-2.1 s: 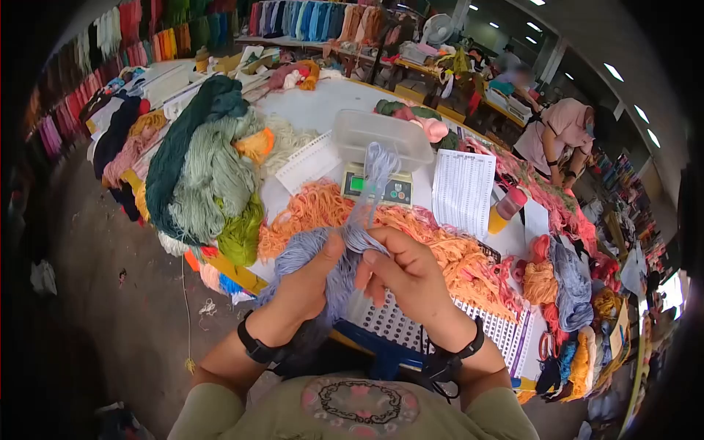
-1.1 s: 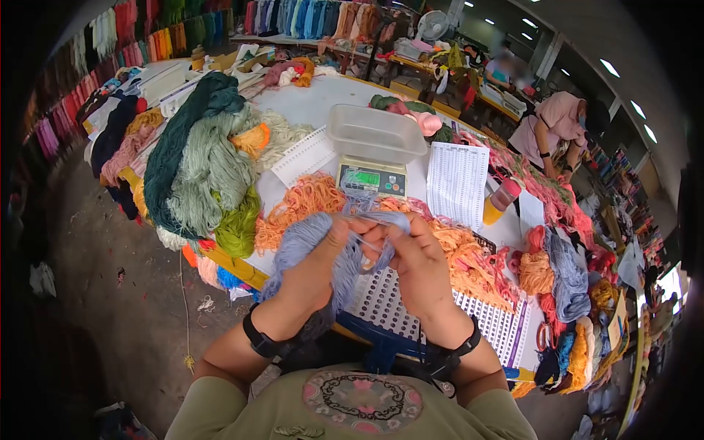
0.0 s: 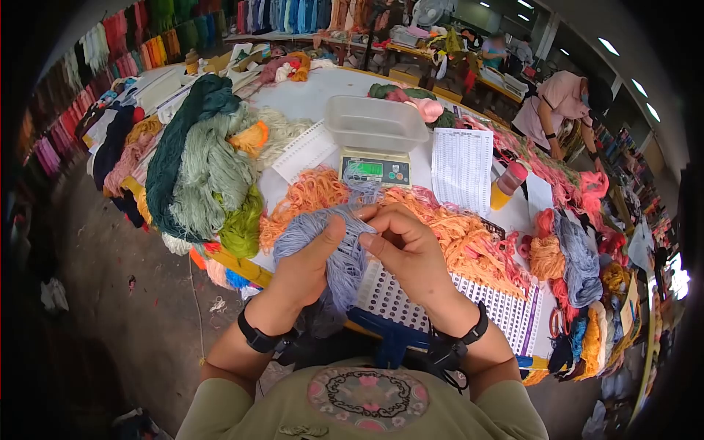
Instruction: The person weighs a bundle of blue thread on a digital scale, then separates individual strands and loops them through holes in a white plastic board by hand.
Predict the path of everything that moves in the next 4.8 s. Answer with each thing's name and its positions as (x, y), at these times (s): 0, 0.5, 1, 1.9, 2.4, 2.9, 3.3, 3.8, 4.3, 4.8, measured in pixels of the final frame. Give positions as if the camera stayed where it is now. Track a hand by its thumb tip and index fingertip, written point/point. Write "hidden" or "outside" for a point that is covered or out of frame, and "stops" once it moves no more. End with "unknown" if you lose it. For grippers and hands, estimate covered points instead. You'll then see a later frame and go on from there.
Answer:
large light blue thread bundle: (324, 236) (321, 237) (320, 237) (318, 236) (263, 271) (163, 286) (168, 256) (244, 249) stops
small light blue thread bunch: (366, 200) (364, 204) (362, 204) (360, 203) (399, 227) (490, 271) (446, 179) (390, 79) (374, 130) (373, 131)
left hand: (338, 217)/(368, 210) (358, 234)/(364, 209) (359, 240)/(367, 217) (355, 234)/(359, 212) (204, 242)/(218, 234) (63, 237)/(67, 229) (226, 213)/(240, 216) (278, 227)/(280, 231) stops
right hand: (363, 243)/(365, 237) (377, 234)/(376, 232) (383, 224)/(378, 225) (373, 226)/(370, 236) (466, 212)/(461, 224) (558, 244)/(554, 250) (515, 83)/(497, 83) (407, 5)/(398, 12) (397, 167)/(396, 147) (392, 161)/(389, 141)

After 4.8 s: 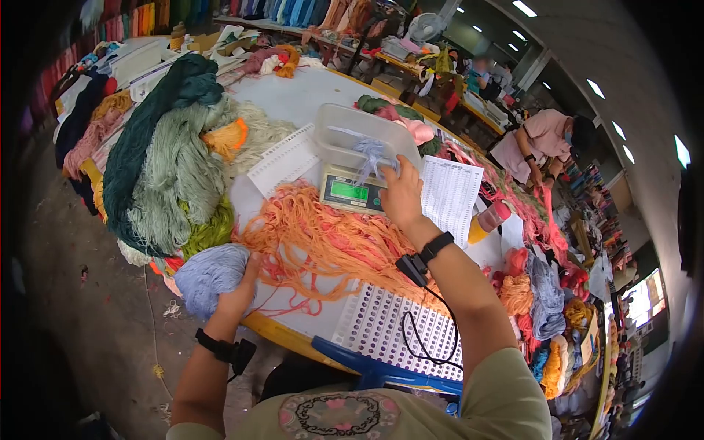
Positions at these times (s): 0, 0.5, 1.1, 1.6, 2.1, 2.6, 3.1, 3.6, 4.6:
large light blue thread bundle: (211, 277) (224, 297) (311, 325) (310, 328) (309, 326) (308, 322) (302, 321) (331, 340) (321, 317)
small light blue thread bunch: (372, 155) (362, 211) (362, 276) (358, 275) (357, 274) (357, 276) (357, 278) (368, 274) (364, 265)
left hand: (254, 254)/(253, 259) (266, 265)/(280, 272) (320, 296)/(352, 283) (331, 303)/(354, 295) (333, 302)/(351, 292) (351, 318)/(354, 303) (324, 306)/(338, 293) (321, 324)/(339, 326) (356, 312)/(353, 283)
right hand: (385, 190)/(385, 168) (357, 264)/(352, 272) (348, 321)/(347, 308) (361, 314)/(352, 305) (356, 319)/(347, 302) (370, 311)/(356, 304) (378, 318)/(367, 321) (374, 302)/(361, 306) (361, 311)/(362, 312)

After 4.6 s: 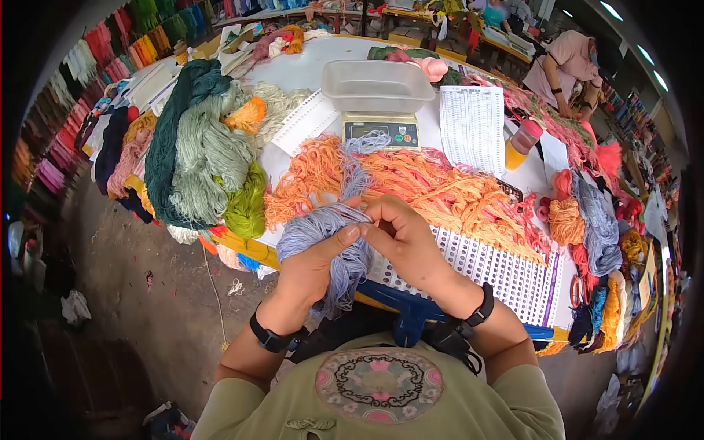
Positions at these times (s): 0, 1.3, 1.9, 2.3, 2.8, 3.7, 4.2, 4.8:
large light blue thread bundle: (324, 236) (185, 277) (256, 237) (257, 236) (256, 239) (257, 240) (288, 240) (369, 248)
small light blue thread bunch: (355, 178) (499, 242) (412, 52) (370, 75) (373, 94) (373, 106) (466, 198) (452, 217)
left hand: (355, 226)/(355, 202) (86, 242)/(91, 232) (295, 210)/(299, 218) (296, 212)/(300, 213) (295, 213)/(299, 215) (296, 212)/(303, 220) (304, 220)/(326, 221) (387, 224)/(408, 211)
right hand: (364, 227)/(367, 229) (570, 215)/(568, 224) unknown

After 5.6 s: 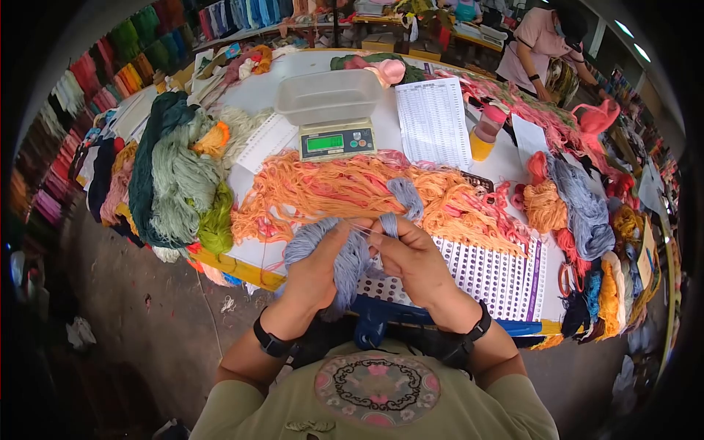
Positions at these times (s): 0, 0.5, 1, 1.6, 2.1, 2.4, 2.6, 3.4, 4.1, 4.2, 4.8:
large light blue thread bundle: (330, 251) (315, 254) (307, 251) (325, 250) (321, 252) (309, 261) (252, 276) (164, 256) (237, 248) stops
small light blue thread bunch: (399, 211) (396, 205) (385, 222) (387, 217) (385, 215) (381, 217) (404, 223) (471, 176) (334, 55) (329, 91) (330, 101)
left hand: (344, 229)/(365, 222) (315, 218)/(332, 243) (287, 209)/(321, 226) (321, 213)/(355, 212) (341, 241)/(345, 223) (297, 246)/(320, 241) (163, 241)/(175, 246) (169, 215)/(180, 204) (272, 217)/(277, 221) stops
right hand: (375, 238)/(373, 241) (406, 174)/(402, 187) (366, 235)/(357, 239) (350, 238)/(350, 234) (365, 221)/(361, 228) (371, 234)/(368, 242) (464, 195)/(465, 205) (543, 89)/(530, 98) outside/(336, 1) (345, 83)/(347, 80) (362, 133)/(349, 114)

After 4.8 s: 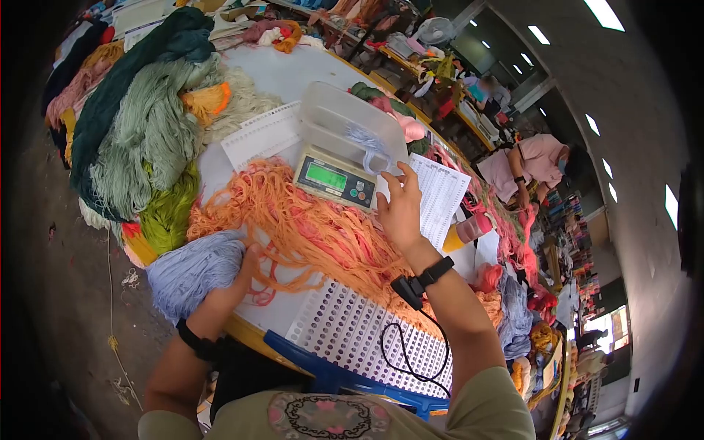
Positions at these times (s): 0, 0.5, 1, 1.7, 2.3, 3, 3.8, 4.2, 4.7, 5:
large light blue thread bundle: (196, 272) (194, 273) (289, 322) (368, 341) (362, 340) (365, 337) (362, 333) (364, 334) (385, 347) (372, 338)
small light blue thread bunch: (371, 146) (371, 155) (487, 292) (426, 321) (427, 323) (428, 324) (428, 322) (431, 321) (444, 324) (430, 338)
left hand: (256, 246)/(257, 252) (255, 247)/(258, 253) (322, 319)/(334, 330) (421, 327)/(426, 329) (417, 328)/(419, 326) (417, 327)/(414, 322) (414, 322)/(415, 319) (412, 318)/(417, 322) (388, 309)/(407, 327) (362, 299)/(379, 317)
right hand: (383, 197)/(385, 173) (379, 184)/(373, 188) (531, 284)/(524, 264) (425, 330)/(414, 325) (424, 330)/(415, 328) (425, 327)/(416, 325) (419, 326)/(416, 322) (422, 323)/(415, 318) (462, 298)/(455, 299) (382, 359)/(375, 361)

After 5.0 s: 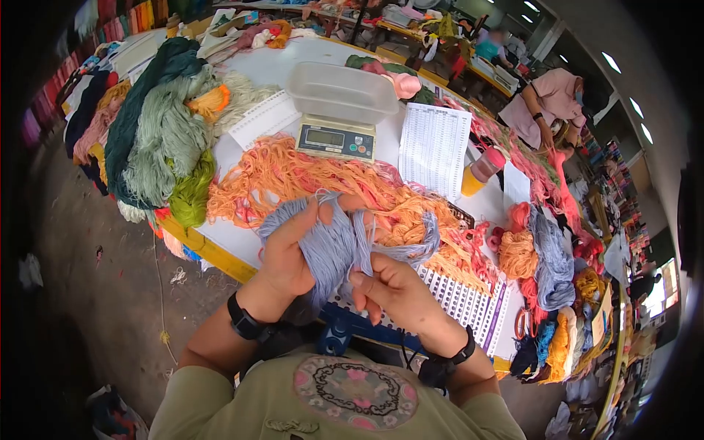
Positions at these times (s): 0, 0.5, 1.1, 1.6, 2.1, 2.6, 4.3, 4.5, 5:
large light blue thread bundle: (324, 242) (335, 253) (340, 248) (336, 256) (335, 257) (330, 262) (147, 248) (116, 255) (203, 220)
small light blue thread bunch: (401, 251) (421, 237) (383, 274) (382, 265) (385, 256) (382, 255) (503, 259) (516, 251) (449, 83)
left hand: (309, 204)/(327, 219) (329, 220)/(347, 231) (322, 206)/(369, 212) (334, 213)/(370, 226) (348, 224)/(375, 225) (348, 225)/(373, 229) (42, 222)/(47, 235) (64, 206)/(70, 215) (245, 189)/(248, 206)
right hand: (356, 278)/(352, 282) (449, 201)/(437, 204) (384, 246)/(388, 229) (374, 239)/(367, 237) (359, 248)/(354, 238) (354, 256)/(352, 253) (574, 270)/(570, 273) (561, 232)/(558, 246) outside

